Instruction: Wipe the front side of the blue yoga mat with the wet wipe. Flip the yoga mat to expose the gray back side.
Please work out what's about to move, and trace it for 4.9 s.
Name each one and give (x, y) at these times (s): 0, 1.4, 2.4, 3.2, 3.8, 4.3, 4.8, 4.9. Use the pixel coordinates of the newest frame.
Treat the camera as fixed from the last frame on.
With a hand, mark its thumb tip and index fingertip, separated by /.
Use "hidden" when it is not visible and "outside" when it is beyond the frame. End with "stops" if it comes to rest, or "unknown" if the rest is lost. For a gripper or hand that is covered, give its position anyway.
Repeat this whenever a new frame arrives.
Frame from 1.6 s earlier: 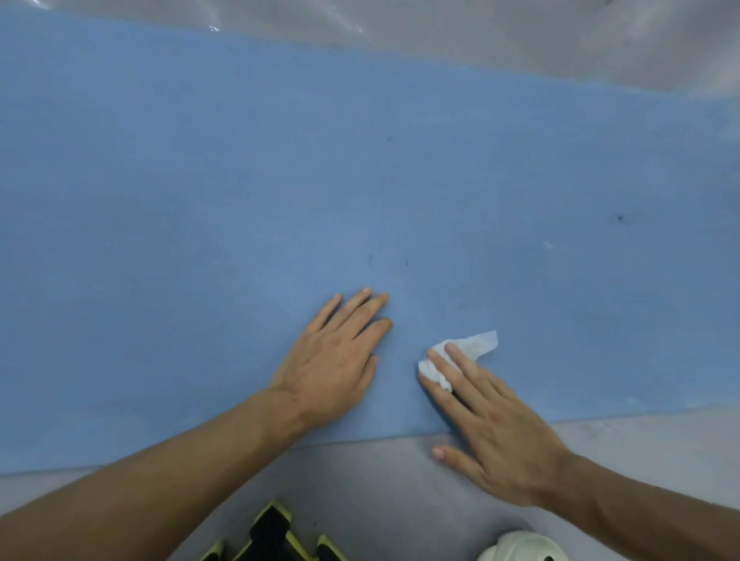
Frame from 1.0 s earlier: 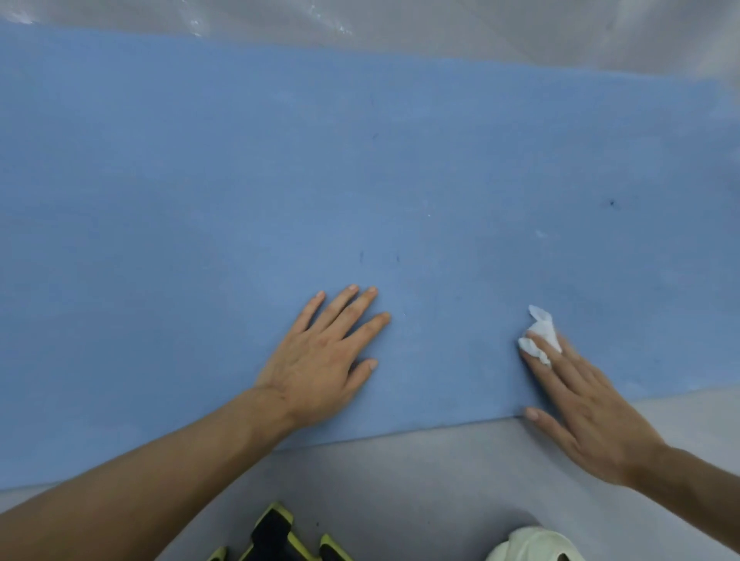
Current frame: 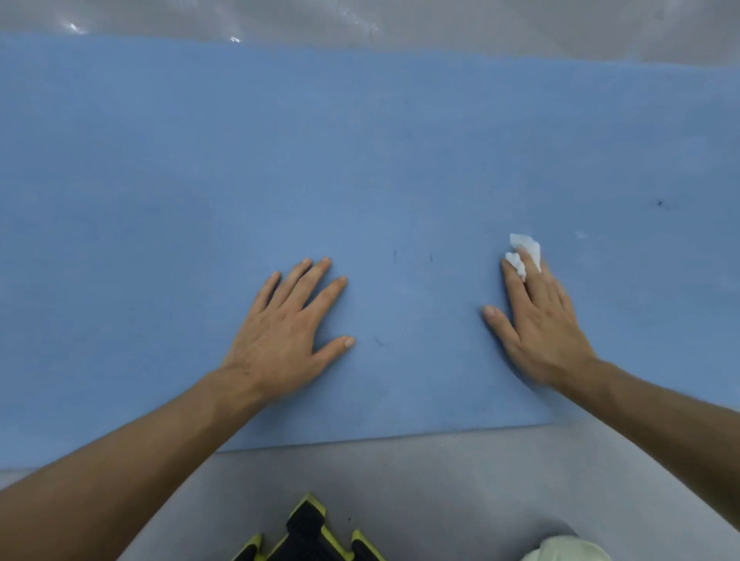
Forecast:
blue and gray yoga mat: (387, 245) (387, 245) (406, 132) outside outside outside outside outside
white wet wipe: (524, 254) (511, 340) (618, 181) hidden hidden hidden hidden hidden
left hand: (347, 334)/(337, 277) (409, 428)/(398, 371) (358, 215)/(340, 220) outside unknown
right hand: (489, 305)/(510, 260) (549, 411)/(514, 354) (675, 204)/(659, 194) outside unknown

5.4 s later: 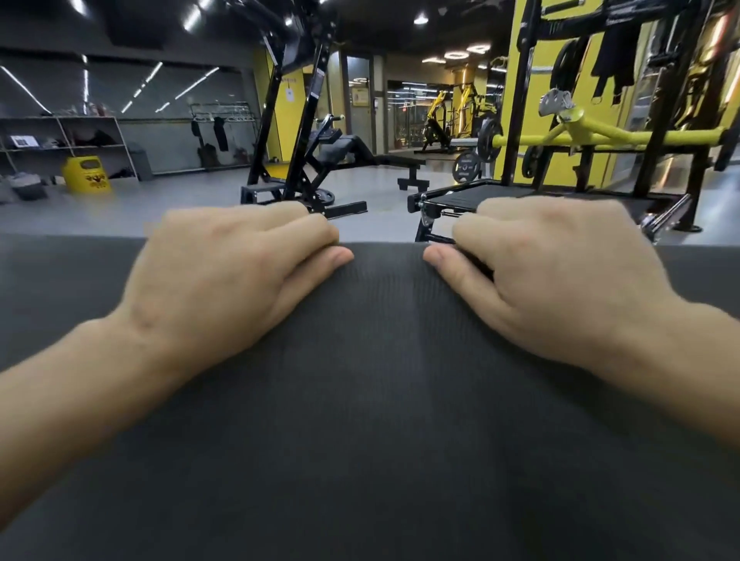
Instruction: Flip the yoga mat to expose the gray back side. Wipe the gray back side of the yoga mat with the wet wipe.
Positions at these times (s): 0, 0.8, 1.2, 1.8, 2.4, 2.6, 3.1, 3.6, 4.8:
blue and gray yoga mat: (376, 416) (378, 440) (381, 517) outside outside outside outside outside outside
white wet wipe: hidden hidden hidden (480, 543) (471, 543) (456, 551) outside outside outside
left hand: (339, 237)/(319, 244) (360, 292)/(332, 309) (371, 362)/(350, 369) (425, 483)/(423, 458) outside outside outside/(411, 530) outside outside
right hand: (432, 236)/(492, 268) (378, 291)/(420, 306) (402, 365)/(426, 373) outside outside/(455, 552) outside/(444, 560) outside outside outside

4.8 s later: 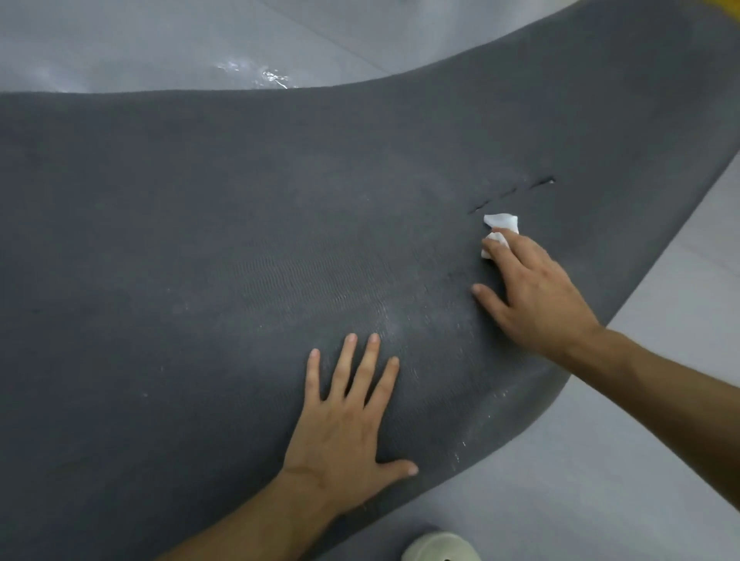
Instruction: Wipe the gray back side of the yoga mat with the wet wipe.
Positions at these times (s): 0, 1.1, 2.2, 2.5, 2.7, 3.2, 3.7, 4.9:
white wet wipe: (499, 230) (527, 272) (238, 297) (173, 361) (176, 272) (94, 450) (79, 212) outside
left hand: (417, 480)/(386, 373) (400, 338)/(400, 288) outside outside outside outside outside outside
right hand: (474, 288)/(486, 246) (481, 312)/(495, 276) (233, 375)/(239, 294) (199, 431)/(182, 351) (184, 321)/(185, 255) (127, 536)/(73, 477) (65, 268)/(85, 208) (14, 493)/outside

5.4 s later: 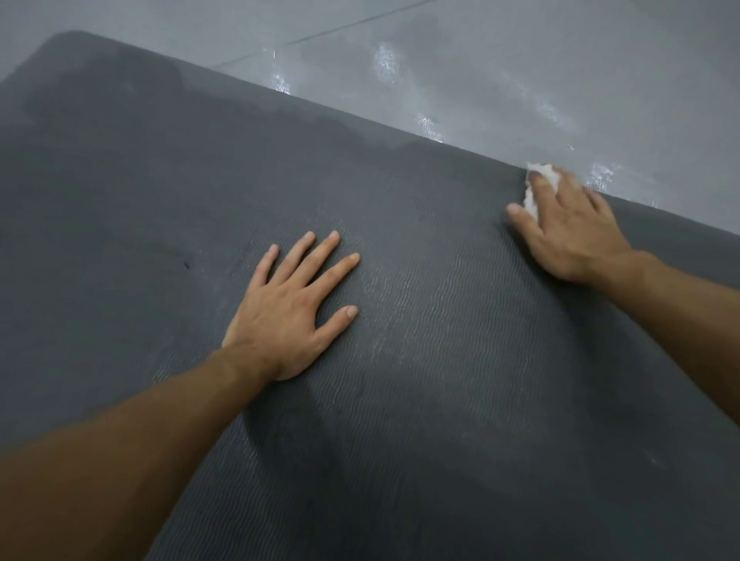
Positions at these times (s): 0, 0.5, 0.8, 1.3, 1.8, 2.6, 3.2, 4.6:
white wet wipe: (539, 185) (425, 222) (463, 157) (292, 506) (453, 257) (479, 347) outside (486, 557)
left hand: (350, 303)/(350, 249) (342, 296)/(347, 246) (334, 291)/(339, 246) (324, 286)/(332, 245) (328, 299)/(342, 257) (310, 409)/(320, 348) (332, 450)/(347, 390) (427, 467)/(440, 406)
right hand: (513, 205)/(532, 177) (428, 266)/(419, 216) (437, 189)/(456, 160) outside/(305, 487) (441, 301)/(451, 256) (473, 396)/(476, 342) outside outside/(480, 543)

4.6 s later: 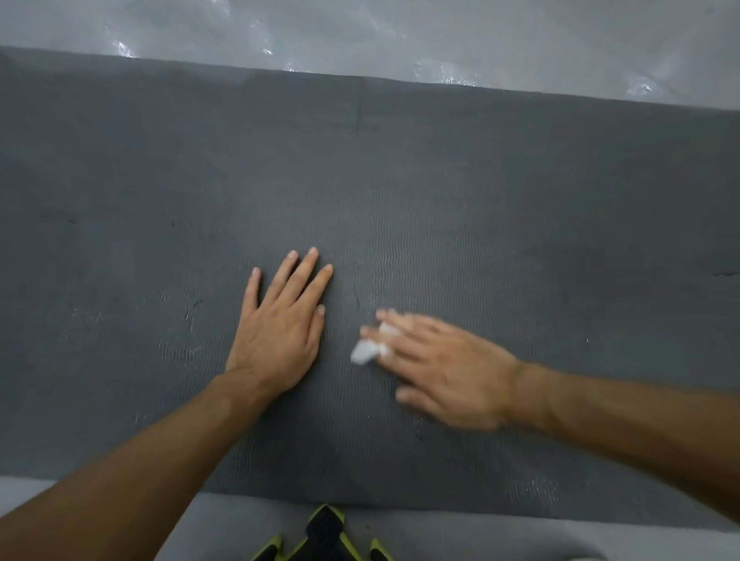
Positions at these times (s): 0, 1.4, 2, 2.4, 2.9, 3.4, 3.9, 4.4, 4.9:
white wet wipe: (372, 346) (604, 281) (441, 330) (468, 221) (437, 267) (407, 228) (429, 152) (351, 306) (409, 89)
left hand: (318, 305)/(322, 264) (366, 313)/(370, 272) (373, 322)/(370, 275) (334, 293)/(328, 250) (329, 276)/(323, 233) (319, 218)/(308, 183) stops
right hand: (396, 389)/(370, 342) (606, 324)/(600, 275) (462, 373)/(441, 326) (457, 264)/(468, 219) (443, 303)/(438, 259) (407, 273)/(410, 225) (428, 186)/(431, 154) (378, 337)/(357, 298) (401, 117)/(409, 94)

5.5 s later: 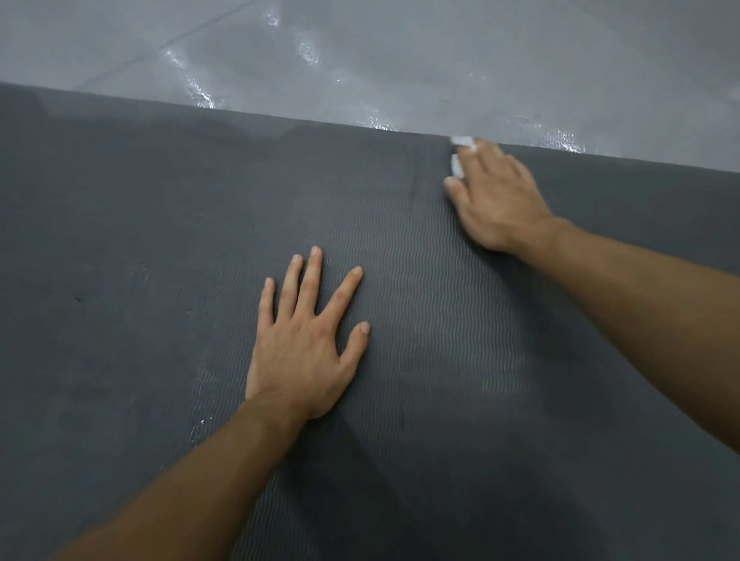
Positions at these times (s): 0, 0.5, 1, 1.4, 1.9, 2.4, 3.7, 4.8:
white wet wipe: (461, 148) (484, 186) (482, 227) (474, 248) (461, 366) (456, 458) (336, 304) (153, 493)
left hand: (361, 322)/(351, 264) (360, 321)/(351, 264) (362, 321)/(351, 266) (362, 320)/(351, 264) (361, 324)/(350, 269) (365, 379)/(355, 320) (162, 496)/(150, 421) (124, 523)/(111, 454)
right hand: (450, 177)/(462, 146) (473, 229)/(480, 185) (488, 267)/(479, 224) (471, 299)/(466, 247) (477, 420)/(459, 353) (476, 539)/(452, 452) (333, 355)/(343, 296) outside/(166, 476)

